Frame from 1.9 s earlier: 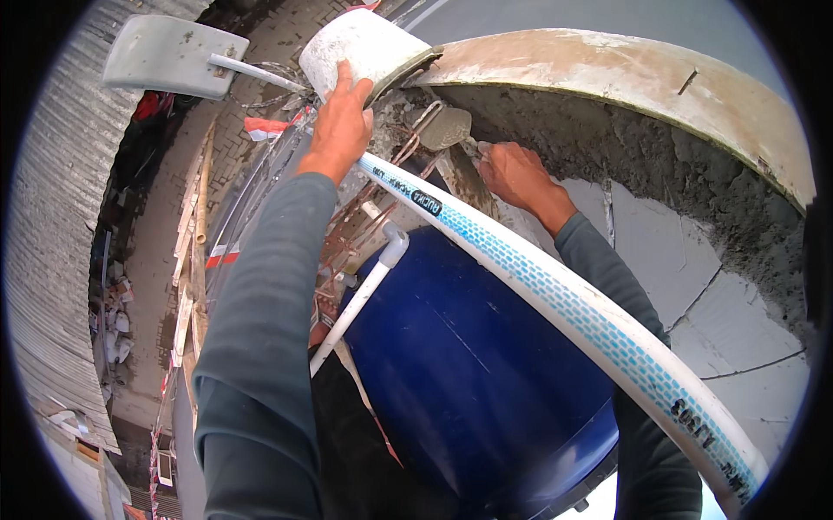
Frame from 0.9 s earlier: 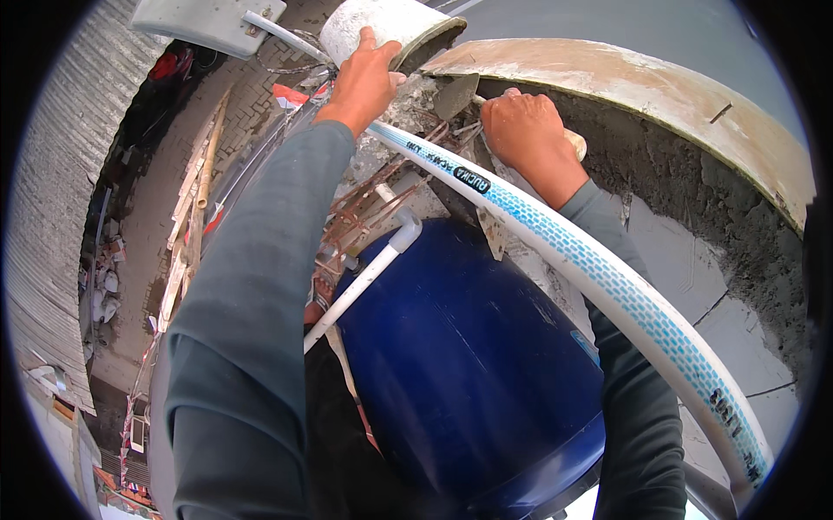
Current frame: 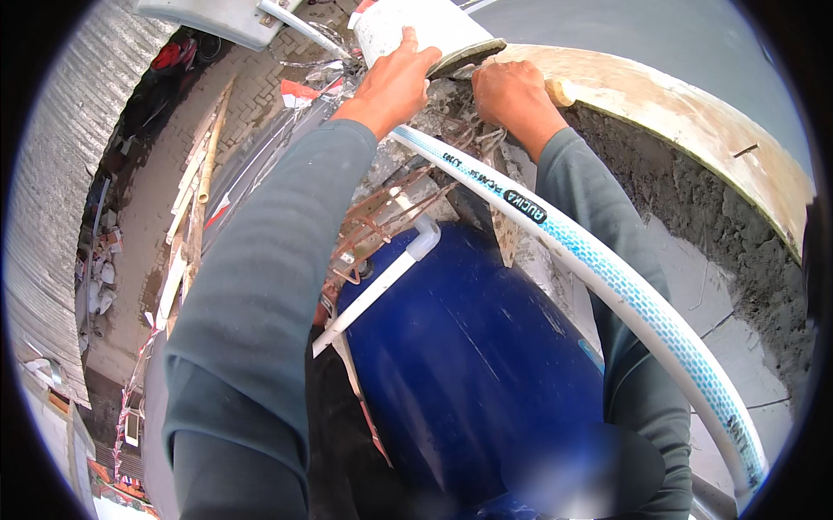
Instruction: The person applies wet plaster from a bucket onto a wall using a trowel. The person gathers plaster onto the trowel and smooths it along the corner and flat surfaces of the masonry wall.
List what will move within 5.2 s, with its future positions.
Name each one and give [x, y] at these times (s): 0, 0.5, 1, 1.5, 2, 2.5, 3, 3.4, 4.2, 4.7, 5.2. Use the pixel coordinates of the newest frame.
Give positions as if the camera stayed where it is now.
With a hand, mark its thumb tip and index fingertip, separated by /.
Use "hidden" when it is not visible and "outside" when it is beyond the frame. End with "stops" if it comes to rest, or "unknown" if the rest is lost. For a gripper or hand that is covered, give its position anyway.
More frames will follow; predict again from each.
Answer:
white plaster bucket: [429, 34] [421, 32] [285, 23] outside outside outside outside outside outside stops
wooden-handled trowel: [501, 81] [470, 93] [565, 188] [566, 517] [639, 500] [601, 507] stops
left hand: [423, 82]/[432, 54] [410, 72]/[415, 43] [199, 139]/[188, 91] outside outside outside [541, 492]/[547, 483] [550, 516]/[561, 510] outside/[545, 519] [538, 517]/[536, 507] outside
right hand: [491, 93]/[490, 91] [486, 105]/[487, 108] [534, 212]/[525, 231] outside outside outside stops

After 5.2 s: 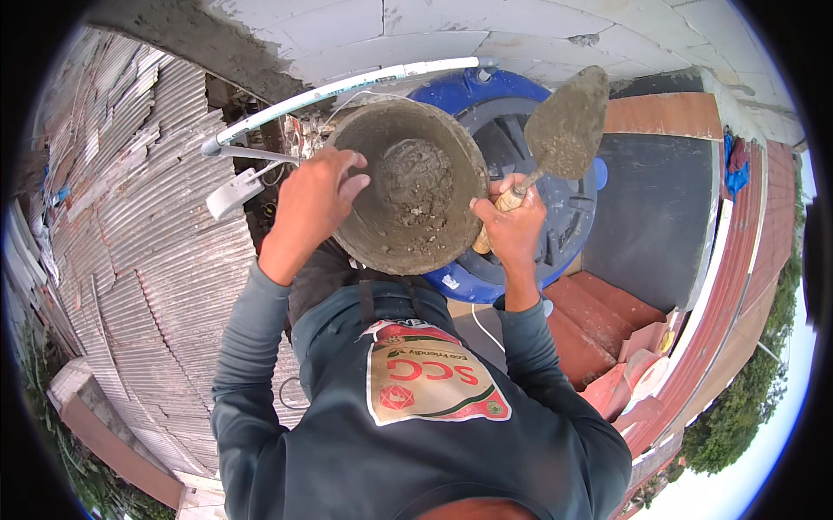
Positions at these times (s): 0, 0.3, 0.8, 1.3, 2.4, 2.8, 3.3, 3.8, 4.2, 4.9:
white plaster bucket: [406, 187] [402, 186] [401, 186] [402, 187] [401, 186] [409, 188] [404, 189] [322, 174] [251, 231] [241, 234]
wooden-handled trowel: [556, 146] [554, 144] [551, 146] [554, 148] [556, 150] [560, 153] [556, 141] [392, 171] [287, 221] [291, 242]
left hand: [356, 179]/[348, 165] [409, 222]/[401, 213] [415, 213]/[400, 208] [244, 139]/[223, 144] [405, 209]/[400, 210] [335, 163]/[331, 160] [348, 163]/[339, 137] [292, 199]/[278, 174] [249, 260]/[233, 244] [235, 266]/[221, 270]
right hand: [480, 197]/[500, 187] [477, 198]/[496, 187] [476, 200]/[493, 192] [476, 202]/[496, 191] [477, 202]/[496, 193] [478, 203]/[499, 194] [485, 199]/[505, 188] [414, 231]/[431, 214] [321, 251]/[317, 228] [305, 246]/[325, 247]

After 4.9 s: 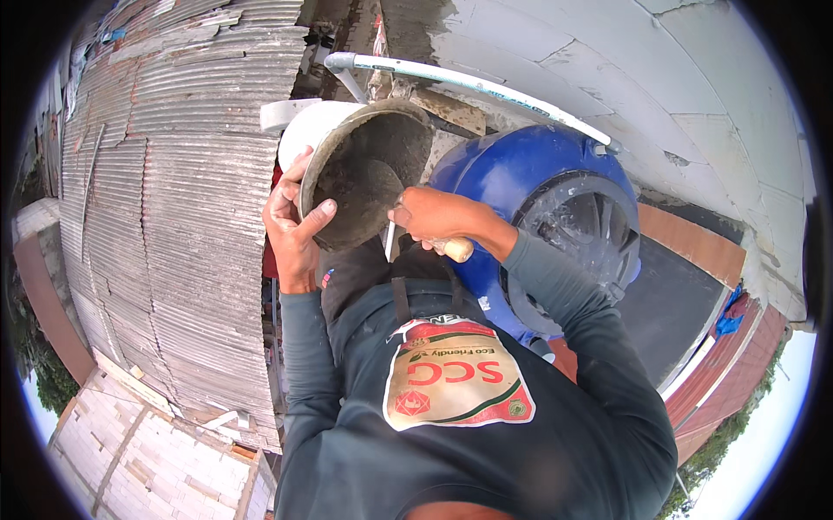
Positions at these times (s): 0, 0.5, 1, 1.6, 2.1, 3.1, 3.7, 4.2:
white plaster bucket: [358, 172] [390, 156] [427, 166] [511, 197] [569, 222] [568, 309] [568, 294] [572, 312]
wooden-handled trowel: [380, 201] [390, 201] [467, 136] [506, 212] [572, 245] [411, 487] [402, 476] [404, 479]
left hand: [333, 201]/[311, 196] [340, 175]/[325, 150] [388, 172]/[375, 132] [468, 206]/[452, 179] [536, 194]/[532, 166] [615, 277]/[618, 254] [618, 263]/[624, 241] [617, 284]/[624, 269]
right hand: [395, 213]/[409, 224] [426, 233]/[425, 226] [460, 217]/[460, 210] [497, 242]/[505, 261] [533, 294]/[550, 283] [412, 477]/[400, 474] [396, 471]/[394, 470] [400, 484]/[398, 479]

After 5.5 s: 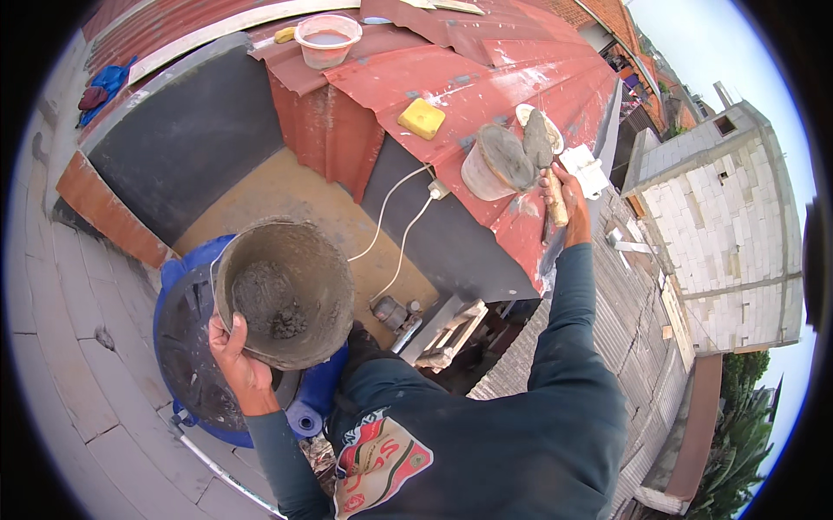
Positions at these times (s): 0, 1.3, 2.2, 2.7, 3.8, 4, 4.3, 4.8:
white plaster bucket: [284, 294] [189, 406] [202, 488] [215, 487] [233, 479] [232, 481] [254, 503] outside
wooden-handled trowel: [543, 156] [243, 351] [239, 458] [239, 454] [256, 447] [251, 445] [262, 458] [285, 491]
left hand: [239, 315]/[231, 304] [190, 444]/[190, 449] outside [232, 509]/[232, 519] [236, 491]/[236, 500] [237, 502]/[242, 510] outside outside
right hand: [553, 163]/[542, 171] [289, 318]/[257, 323] [255, 419]/[237, 427] [248, 409]/[231, 423] [264, 402]/[247, 418] [261, 402]/[244, 415] [269, 422]/[254, 430] [271, 460]/[264, 472]

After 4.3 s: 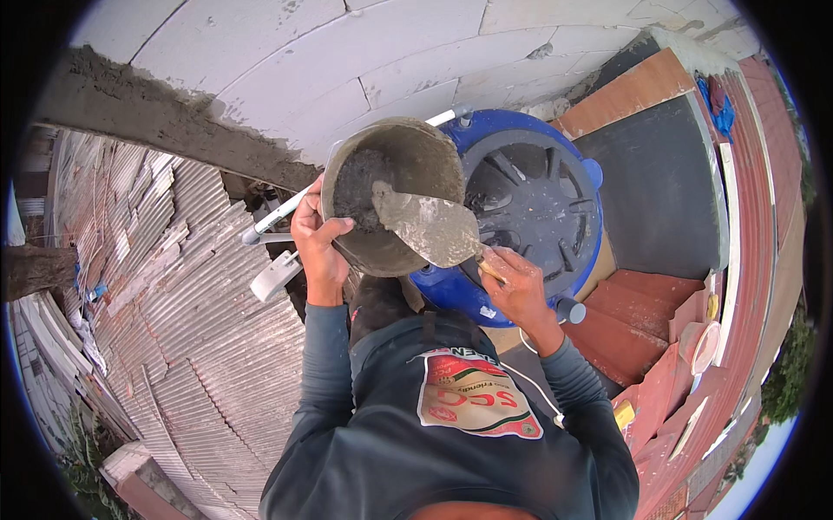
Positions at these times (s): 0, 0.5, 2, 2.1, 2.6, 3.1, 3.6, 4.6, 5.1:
white plaster bucket: [392, 195] [314, 238] [282, 257] [284, 265] [284, 314] [302, 311] [323, 297] [336, 307] [337, 308]
wooden-handled trowel: [440, 231] [377, 228] [318, 245] [324, 245] [357, 271] [355, 212] [376, 185] [366, 182] [364, 182]
left hand: [346, 222]/[334, 201] [290, 281]/[275, 267] [262, 306]/[242, 299] [267, 316]/[248, 309] [288, 358]/[269, 353] [305, 346]/[291, 343] [326, 329]/[314, 328] [327, 348]/[317, 350] [328, 349]/[319, 351]
right hand: [486, 269]/[485, 250] [432, 239]/[421, 224] [371, 248]/[361, 236] [375, 244]/[364, 233] [379, 281]/[375, 269] [374, 243]/[377, 231] [384, 201]/[388, 187] [378, 186]/[375, 178] [366, 186]/[366, 180]

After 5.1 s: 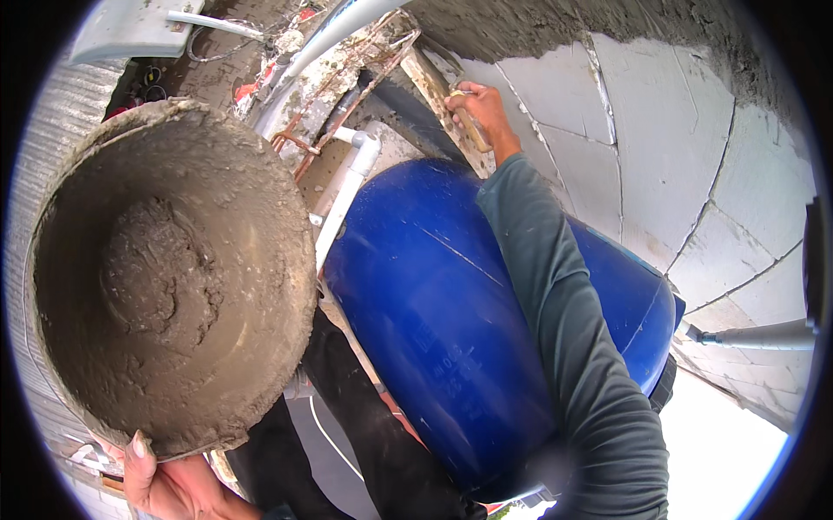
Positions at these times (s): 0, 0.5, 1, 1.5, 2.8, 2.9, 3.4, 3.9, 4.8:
wooden-handled trowel: [449, 91] [448, 67] [456, 61] [482, 68] [455, 78] [462, 87] [449, 76] [450, 65] [459, 64]
left hand: [137, 439]/[92, 386] [138, 442]/[90, 388] [140, 433]/[88, 378] [133, 417]/[88, 367] [136, 410]/[88, 356] [136, 408]/[88, 354] [141, 412]/[91, 356] [147, 419]/[93, 361] [153, 408]/[96, 348]
right hand: [446, 101]/[452, 92] [442, 87]/[448, 90] [455, 85]/[461, 87] [481, 95]/[489, 95] [449, 96]/[457, 100] [450, 104]/[456, 109] [449, 103]/[459, 106] [446, 86]/[457, 91] [460, 86]/[470, 90]

